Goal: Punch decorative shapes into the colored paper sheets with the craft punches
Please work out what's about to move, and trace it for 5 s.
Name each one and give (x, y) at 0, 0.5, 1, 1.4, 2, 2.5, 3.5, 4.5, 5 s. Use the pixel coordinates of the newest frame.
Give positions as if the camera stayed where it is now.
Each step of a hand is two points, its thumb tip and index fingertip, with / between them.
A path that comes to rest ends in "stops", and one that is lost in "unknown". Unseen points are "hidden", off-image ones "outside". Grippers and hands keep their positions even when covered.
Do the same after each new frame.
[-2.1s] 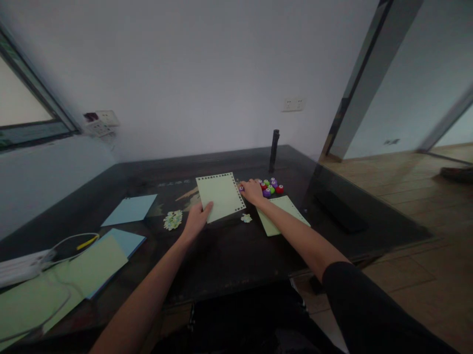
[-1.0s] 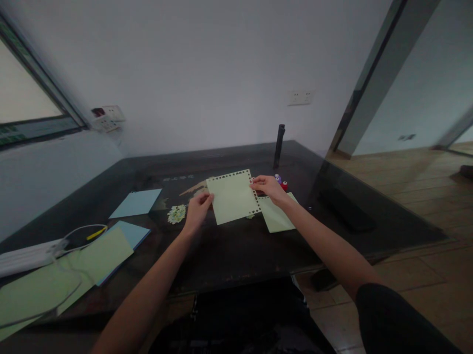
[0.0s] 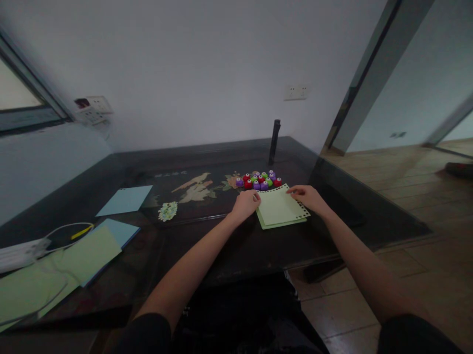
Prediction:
left hand: (258, 202)/(260, 203) (267, 215)/(267, 208) (272, 230)/(272, 218) (271, 229)/(272, 218) (271, 229)/(272, 219) (259, 225)/(259, 223) (240, 259)/(233, 260) (247, 257)/(233, 257) (241, 252)/(231, 256)
right hand: (291, 196)/(287, 194) (289, 199)/(285, 199) (288, 202)/(286, 200) (288, 202)/(286, 201) (289, 203)/(287, 200) (282, 193)/(280, 197) (240, 263)/(250, 257) (241, 254)/(252, 252) (242, 252)/(253, 250)

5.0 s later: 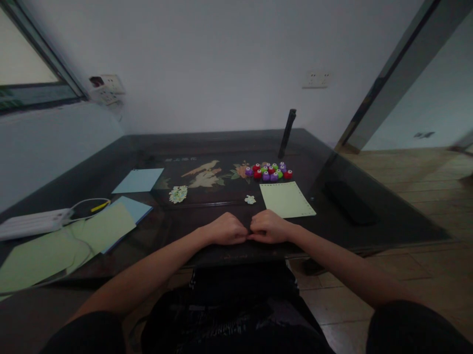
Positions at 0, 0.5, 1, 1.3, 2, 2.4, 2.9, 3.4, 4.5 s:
left hand: (248, 237)/(238, 240) (240, 232)/(234, 238) stops
right hand: (249, 238)/(260, 238) (255, 230)/(259, 235) stops

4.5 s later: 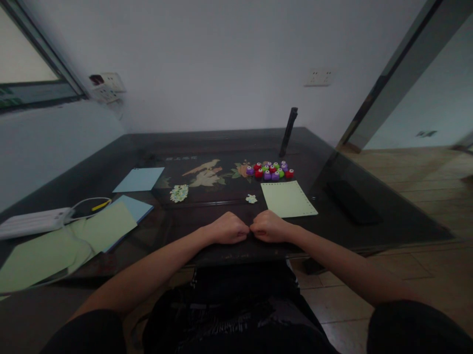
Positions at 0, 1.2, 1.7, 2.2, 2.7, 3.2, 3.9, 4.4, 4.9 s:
left hand: (243, 233)/(238, 239) (244, 234)/(238, 239) (243, 234)/(239, 239) (244, 234)/(238, 239) (247, 235)/(240, 239) (291, 221)/(295, 207) (293, 227)/(295, 208) stops
right hand: (257, 232)/(260, 236) (257, 232)/(260, 237) (256, 232)/(260, 237) (256, 232)/(260, 236) (257, 223)/(267, 228) (288, 168)/(292, 173) (283, 177)/(287, 179) (283, 177)/(287, 179) (293, 193)/(291, 191)

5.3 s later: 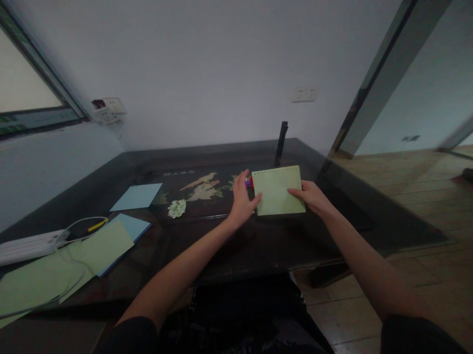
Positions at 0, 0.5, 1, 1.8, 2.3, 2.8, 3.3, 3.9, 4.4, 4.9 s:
green paper sheet with punched border: (278, 191) (243, 181) (244, 185) (242, 183) (243, 183) (254, 191) (256, 194) (246, 183) stops
left hand: (262, 196)/(251, 175) (231, 187)/(230, 183) (232, 189)/(231, 184) (232, 188)/(231, 183) (236, 189)/(234, 185) (242, 193)/(241, 188) (245, 197)/(244, 191) (234, 188)/(235, 183) (230, 186)/(225, 173) (224, 182)/(228, 171)
right hand: (286, 191)/(284, 189) (252, 182)/(252, 178) (252, 186)/(254, 179) (254, 183)/(254, 182) (260, 178)/(264, 189) (272, 170)/(269, 179) (273, 170)/(275, 182) (257, 182)/(257, 177) (255, 185)/(255, 180) (255, 185)/(255, 181)

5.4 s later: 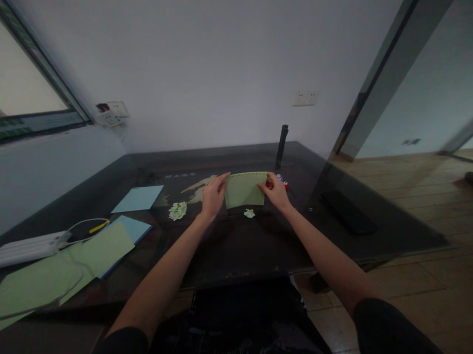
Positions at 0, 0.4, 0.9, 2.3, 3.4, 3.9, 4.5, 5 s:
green paper sheet with punched border: (245, 190) (245, 190) (246, 191) (246, 191) (223, 209) (217, 222) (217, 225) (213, 224)
left hand: (225, 184)/(229, 174) (225, 184)/(231, 174) (227, 185)/(231, 175) (227, 185)/(231, 176) (207, 196)/(209, 187) (202, 209)/(205, 202) (203, 214)/(207, 207) (202, 214)/(208, 207)
right hand: (259, 184)/(260, 174) (264, 181)/(258, 173) (263, 181)/(259, 173) (263, 181)/(260, 176) (253, 187)/(250, 182) (252, 197)/(252, 196) (249, 203)/(247, 203) (218, 250)/(215, 244)

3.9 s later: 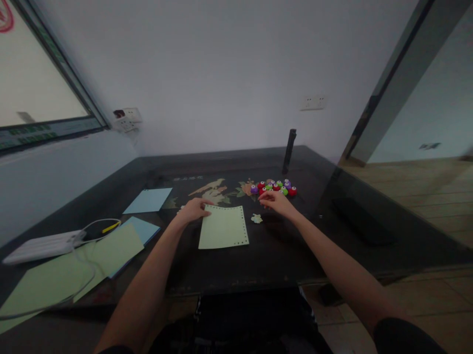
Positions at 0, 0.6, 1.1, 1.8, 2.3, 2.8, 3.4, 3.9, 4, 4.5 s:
bunch of small colorful craft punches: (273, 188) (273, 188) (273, 188) (273, 188) (273, 188) (274, 189) (277, 188) (259, 190) (253, 189) (232, 194)
left hand: (209, 213)/(213, 206) (210, 218)/(214, 211) (209, 218)/(215, 211) (211, 215)/(215, 211) (213, 215)/(216, 209) (246, 199)/(249, 194) (279, 196)/(276, 181) (257, 197)/(257, 184) (251, 197)/(252, 185) (232, 200)/(233, 187)
right hand: (260, 202)/(260, 201) (256, 208)/(255, 208) (225, 255)/(222, 249) (224, 253)/(226, 251) (224, 258)/(224, 252) (282, 198)/(281, 182) (277, 199)/(275, 182) (257, 201)/(256, 185) (251, 202)/(251, 185) (231, 205)/(233, 187)

